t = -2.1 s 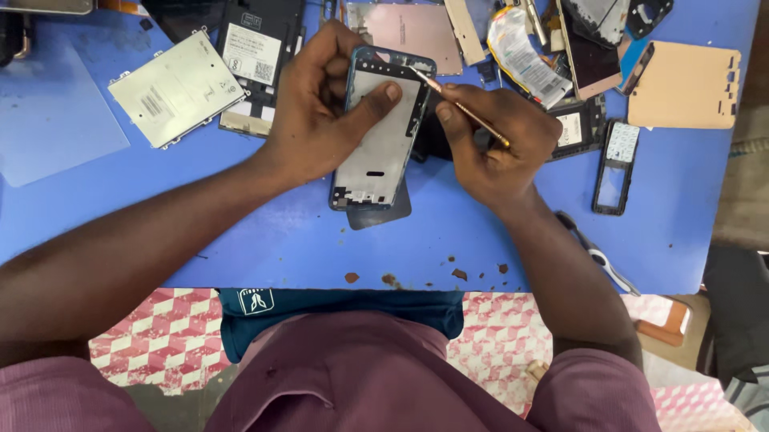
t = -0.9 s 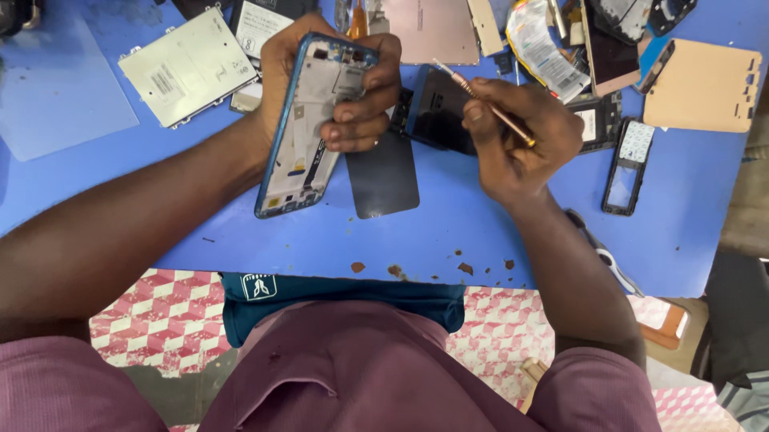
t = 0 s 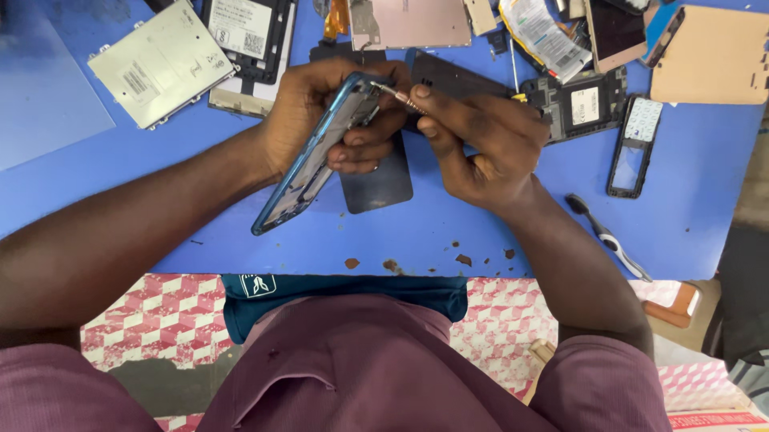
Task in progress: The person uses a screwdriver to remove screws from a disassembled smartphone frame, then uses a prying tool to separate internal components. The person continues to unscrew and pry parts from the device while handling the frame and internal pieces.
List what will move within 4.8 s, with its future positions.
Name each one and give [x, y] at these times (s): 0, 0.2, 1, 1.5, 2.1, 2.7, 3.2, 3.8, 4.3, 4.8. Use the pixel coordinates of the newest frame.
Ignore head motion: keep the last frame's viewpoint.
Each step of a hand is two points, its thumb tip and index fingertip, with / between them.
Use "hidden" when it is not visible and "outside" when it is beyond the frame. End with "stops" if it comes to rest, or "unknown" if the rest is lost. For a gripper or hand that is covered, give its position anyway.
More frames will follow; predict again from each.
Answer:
blue-edged smartphone frame: [317, 154] [355, 153] [378, 121] stops
rose-gold precision screwdriver: [415, 107] [434, 101] [452, 86] stops
left hand: [367, 68]/[377, 111] [368, 57]/[385, 85] [401, 70]/[371, 50] [404, 71]/[375, 49] stops
right hand: [420, 114]/[426, 91] [443, 105]/[446, 84] [461, 93]/[468, 78] stops

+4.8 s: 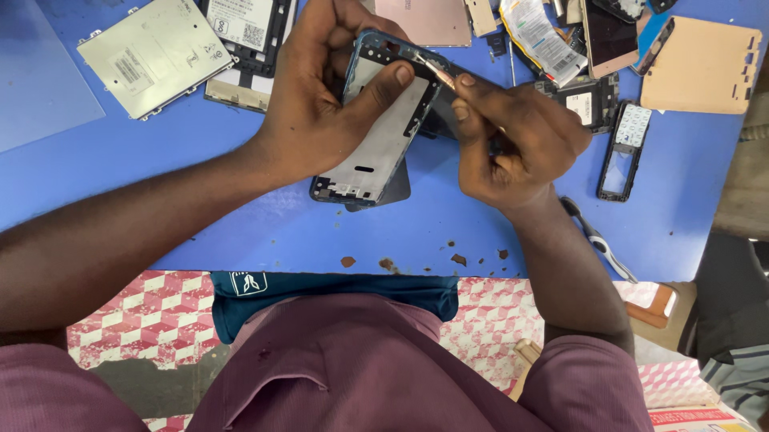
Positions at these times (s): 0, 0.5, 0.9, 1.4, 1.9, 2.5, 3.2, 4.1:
right hand: [463, 95]/[470, 85] [461, 94]/[470, 83] [469, 96]/[473, 88] [471, 100]/[470, 92] [470, 95]/[475, 87] [458, 102]/[466, 96] [462, 110]/[461, 98] [461, 111]/[459, 103]

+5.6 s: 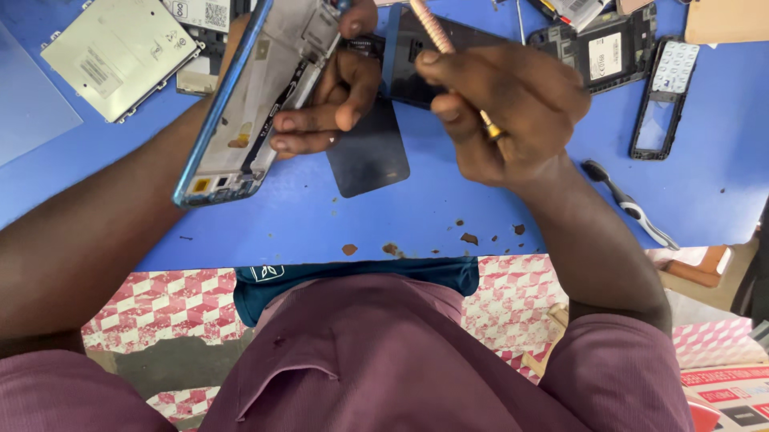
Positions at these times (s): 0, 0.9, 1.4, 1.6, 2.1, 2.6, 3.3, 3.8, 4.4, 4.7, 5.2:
blue-edged smartphone frame: [262, 96] [282, 108] [277, 104] [283, 104] [356, 173] [384, 171] [293, 112] [319, 141] [215, 95] [224, 100] [306, 110]
rose-gold precision screwdriver: [451, 54] [412, 75] [411, 83] [439, 62] [451, 48] [438, 44] [441, 32] [410, 65] [377, 89] [401, 74] [416, 56]
left hand: outside/[345, 32] outside/[359, 61] outside/[366, 62] outside/[357, 70] [389, 50]/[432, 152] [375, 43]/[433, 97] outside/[371, 78] [232, 46]/[372, 83] outside/[287, 51] outside/[298, 58] outside/[358, 61]
right hand: [435, 95]/[434, 59] [409, 133]/[408, 96] [408, 136]/[409, 104] [409, 117]/[428, 90] [394, 102]/[432, 69] [420, 74]/[434, 65] [423, 65]/[429, 54] [390, 119]/[413, 86] [385, 121]/[386, 115] [393, 107]/[399, 100] [432, 66]/[421, 29]

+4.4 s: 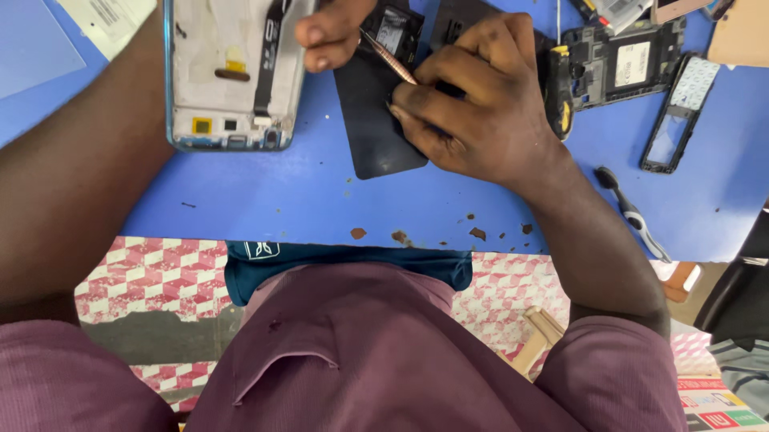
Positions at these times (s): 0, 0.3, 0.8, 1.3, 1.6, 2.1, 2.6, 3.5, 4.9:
blue-edged smartphone frame: [237, 54] [246, 61] [331, 83] [350, 104] [368, 117] [362, 134] [370, 130] [380, 137] [383, 138]
rose-gold precision screwdriver: [401, 71] [431, 56] [452, 39] [427, 38] [418, 37] [409, 39] [409, 44] [407, 44] [412, 54]
left hand: outside/[320, 16] outside/[329, 25] outside/[387, 38] outside/[409, 13] [384, 7]/[417, 42] [354, 1]/[403, 26] [369, 17]/[412, 35] [358, 24]/[407, 45] [373, 39]/[431, 48]
right hand: [405, 105]/[408, 98] [418, 91]/[426, 84] [467, 51]/[463, 11] [451, 50]/[428, 11] [466, 63]/[441, 30] [438, 63]/[433, 34] [459, 66]/[434, 35] [442, 73]/[431, 36] [449, 87]/[431, 59]

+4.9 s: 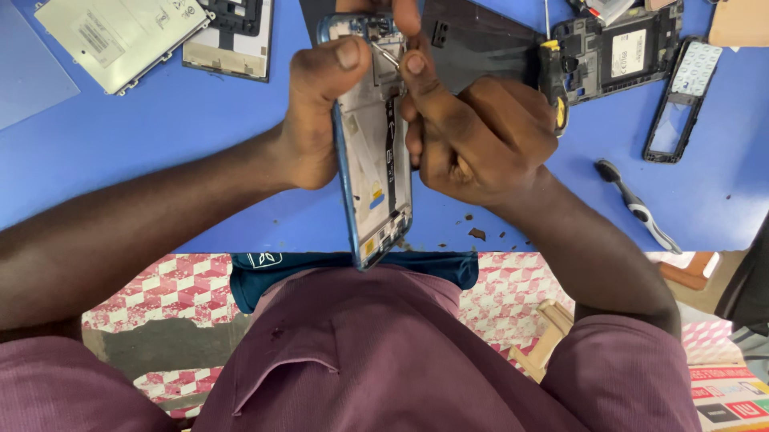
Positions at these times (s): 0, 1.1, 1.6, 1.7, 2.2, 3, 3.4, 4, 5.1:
blue-edged smartphone frame: [369, 144] [365, 143] [346, 136] [314, 126] [272, 111] [350, 136] [355, 155] [375, 154] [384, 71]
rose-gold precision screwdriver: [392, 60] [391, 58] hidden hidden hidden [436, 60] [450, 103] [431, 129] [504, 25]
left hand: [349, 49]/[413, 52] [323, 45]/[411, 85] [332, 19]/[390, 45] [306, 33]/[368, 13] [298, 12]/[300, 72] [358, 29]/outside [364, 64]/outside [387, 108]/outside [405, 31]/outside
right hand: [433, 89]/[409, 65] [424, 86]/[410, 63] [400, 106]/[397, 95] [391, 115]/[382, 95] [374, 11]/outside [391, 49]/[397, 11] [405, 60]/[415, 36] [407, 64]/[421, 47] [473, 3]/outside

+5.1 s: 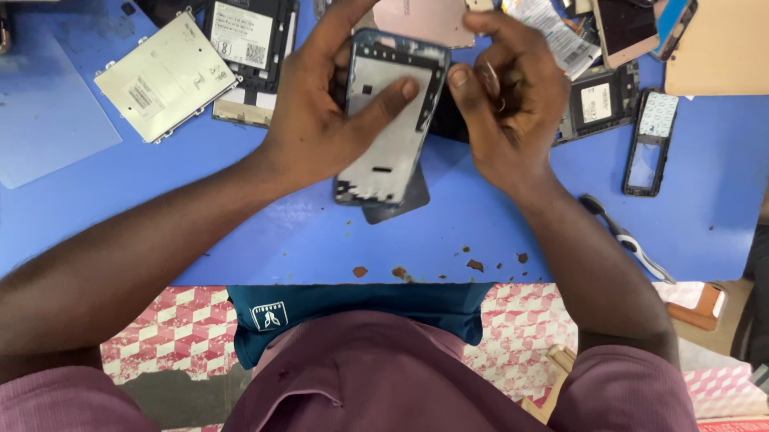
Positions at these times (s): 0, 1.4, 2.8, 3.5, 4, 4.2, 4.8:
blue-edged smartphone frame: [389, 120] [404, 145] [400, 152] [407, 138] [411, 156] [409, 156] [330, 151]
rose-gold precision screwdriver: [491, 82] [492, 78] [486, 91] [483, 92] [489, 111] [488, 114] [467, 130]
left hand: [407, 87]/[383, 1] [416, 94]/[422, 53] [416, 94]/[420, 65] [422, 110]/[426, 45] [427, 122]/[430, 74] [429, 122]/[431, 74] [335, 47]/[372, 94]
right hand: [464, 65]/[476, 35] [487, 78]/[463, 69] [461, 90]/[446, 85] [488, 75]/[453, 76] [491, 96]/[468, 122] [493, 99]/[469, 122] [458, 119]/[457, 90]

